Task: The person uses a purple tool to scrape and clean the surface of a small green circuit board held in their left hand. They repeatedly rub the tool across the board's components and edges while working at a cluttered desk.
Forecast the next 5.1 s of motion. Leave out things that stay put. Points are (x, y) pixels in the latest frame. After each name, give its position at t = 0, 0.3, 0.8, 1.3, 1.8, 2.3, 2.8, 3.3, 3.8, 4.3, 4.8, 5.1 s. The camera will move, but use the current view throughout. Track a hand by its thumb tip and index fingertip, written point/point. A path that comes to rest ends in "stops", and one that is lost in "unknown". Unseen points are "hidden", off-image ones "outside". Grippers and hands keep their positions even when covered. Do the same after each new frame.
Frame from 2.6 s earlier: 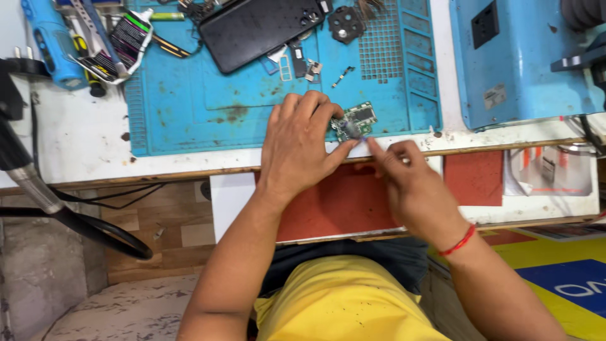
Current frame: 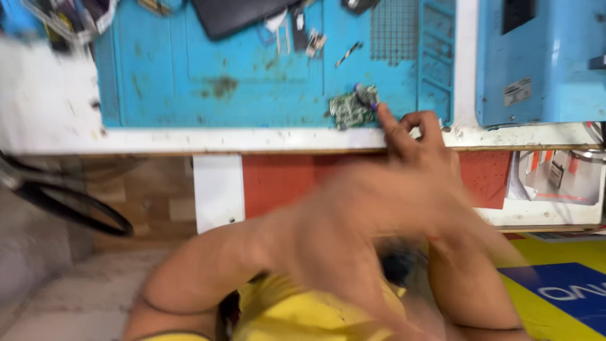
purple toothbrush: (371, 103) (373, 102) (371, 105) (373, 116) (353, 123) (384, 94) (352, 122) (350, 122) (355, 113) (353, 118) (376, 97) (377, 99)
right hand: (394, 147)/(380, 110) (388, 147)/(375, 114) (390, 154)/(372, 114) (384, 162)/(377, 121) (378, 155)/(362, 116) (394, 154)/(379, 115) (389, 153)/(371, 116) (385, 156)/(368, 121) (393, 143)/(371, 107) (376, 153)/(360, 116) (388, 153)/(375, 114) (386, 141)/(372, 105)

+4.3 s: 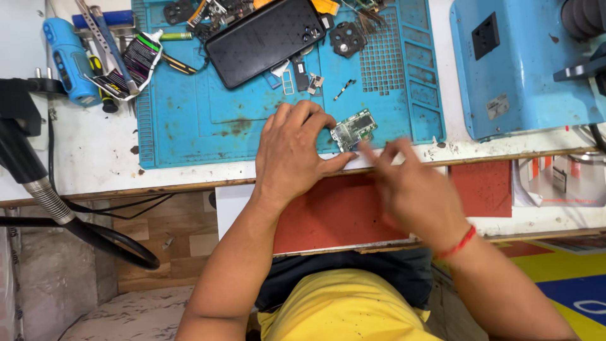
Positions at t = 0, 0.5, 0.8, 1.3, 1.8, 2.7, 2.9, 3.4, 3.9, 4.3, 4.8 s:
purple toothbrush: (355, 145) (374, 124) (375, 126) (354, 142) (358, 146) (353, 151) (375, 143) (352, 147) (357, 133) (380, 115) (375, 118)
left hand: (345, 159)/(329, 126) (352, 157)/(333, 126) (353, 159)/(333, 125) (353, 158)/(334, 114) (352, 158)/(336, 123) (352, 156)/(333, 126) stops
right hand: (381, 174)/(361, 142) (392, 174)/(375, 140) (388, 162)/(371, 132) (388, 165)/(362, 139) (397, 168)/(371, 142) (396, 176)/(371, 143) (405, 170)/(382, 136) (395, 169)/(374, 138) (397, 157)/(372, 128) (401, 161)/(380, 132) (394, 165)/(373, 134)

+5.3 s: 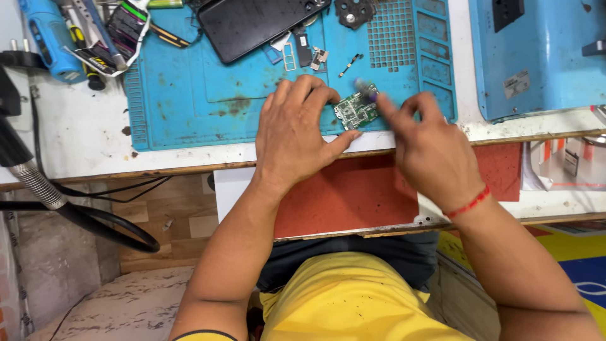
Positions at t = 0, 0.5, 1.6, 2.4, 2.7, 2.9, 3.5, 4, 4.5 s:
purple toothbrush: (371, 95) (356, 129) (391, 98) (371, 105) (365, 110) (365, 109) (367, 101) (369, 95) (366, 95)
right hand: (396, 136)/(374, 103) (397, 153)/(377, 121) (413, 134)/(397, 105) (395, 140)/(373, 113) (389, 136)/(376, 115) (389, 138)/(370, 112) (402, 121)/(386, 92) (399, 141)/(367, 106) (400, 134)/(366, 101)

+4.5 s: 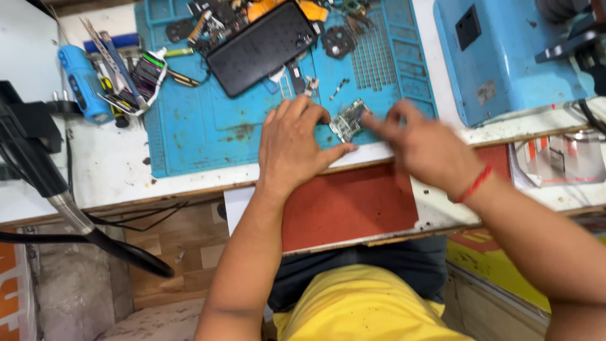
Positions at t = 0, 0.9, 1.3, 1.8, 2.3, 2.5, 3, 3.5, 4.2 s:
small green circuit board: (349, 120) (352, 131) (351, 130) (348, 136) (349, 134) (349, 133) (347, 133) stops
purple toothbrush: (358, 116) (358, 140) (355, 143) (361, 140) (358, 147) (370, 137) (345, 148) (347, 148) (361, 123)
left hand: (351, 150)/(325, 124) (348, 151)/(339, 121) (349, 153)/(338, 122) (346, 157)/(333, 121) (347, 155)/(334, 118) (346, 155)/(333, 115) (344, 158)/(333, 113) (345, 157)/(333, 112) (346, 151)/(333, 108)
right hand: (392, 147)/(358, 121) (389, 159)/(370, 132) (386, 172)/(371, 141) (382, 168)/(366, 139) (392, 173)/(370, 142) (391, 167)/(369, 138) (391, 173)/(364, 141) (389, 174)/(364, 142) (387, 162)/(360, 131)

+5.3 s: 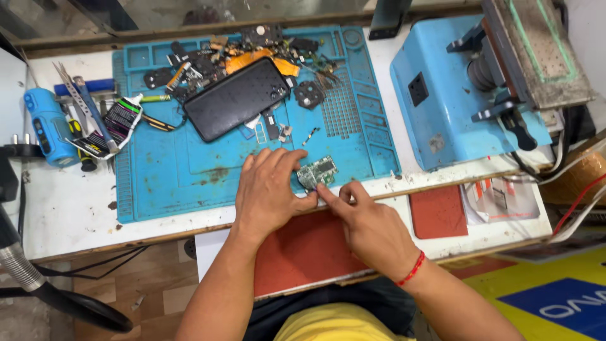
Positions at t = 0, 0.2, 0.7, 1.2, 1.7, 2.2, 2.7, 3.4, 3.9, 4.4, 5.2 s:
purple toothbrush: (312, 186) (322, 177) (317, 185) (320, 181) (316, 184) (311, 186) (313, 186) (328, 168) (328, 167) (329, 173) (321, 185)
left hand: (315, 195)/(305, 156) (316, 195)/(304, 156) (317, 196)/(306, 156) (319, 192)/(306, 154) (317, 193)/(306, 154) (311, 195)/(302, 160) (312, 194)/(304, 161) (311, 196)/(304, 162) (313, 196)/(305, 161) (319, 197)/(308, 158) (326, 201)/(307, 160)

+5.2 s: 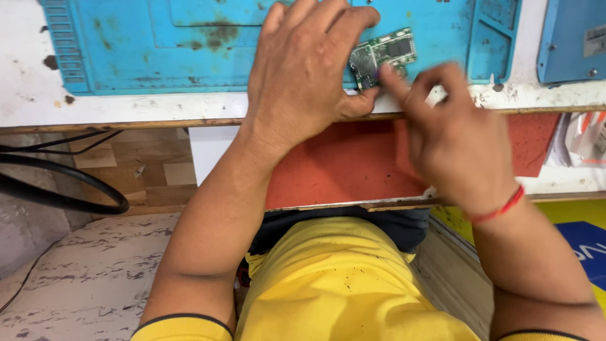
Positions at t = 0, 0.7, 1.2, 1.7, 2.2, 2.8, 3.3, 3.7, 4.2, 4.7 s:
small green circuit board: (383, 58) (374, 54) (369, 53) (369, 46) (370, 51) (378, 53) stops
purple toothbrush: (377, 70) (367, 76) (365, 75) (382, 62) (371, 69) (395, 61) (389, 57) (392, 41) (405, 41) (411, 32)
left hand: (373, 96)/(368, 21) (365, 86)/(356, 39) (358, 86)/(351, 35) (361, 81)/(349, 33) (359, 86)/(347, 37) (366, 88)/(357, 38) (363, 93)/(357, 24) (364, 90)/(360, 22) (370, 89)/(365, 21) (366, 87)/(359, 27)
right hand: (412, 100)/(386, 58) (405, 118)/(392, 70) (406, 111)/(393, 59) (412, 103)/(399, 58) (406, 103)/(392, 58) (422, 116)/(401, 63) (414, 107)/(391, 60) (411, 109)/(390, 66) (422, 107)/(397, 64) (423, 103)/(403, 63)

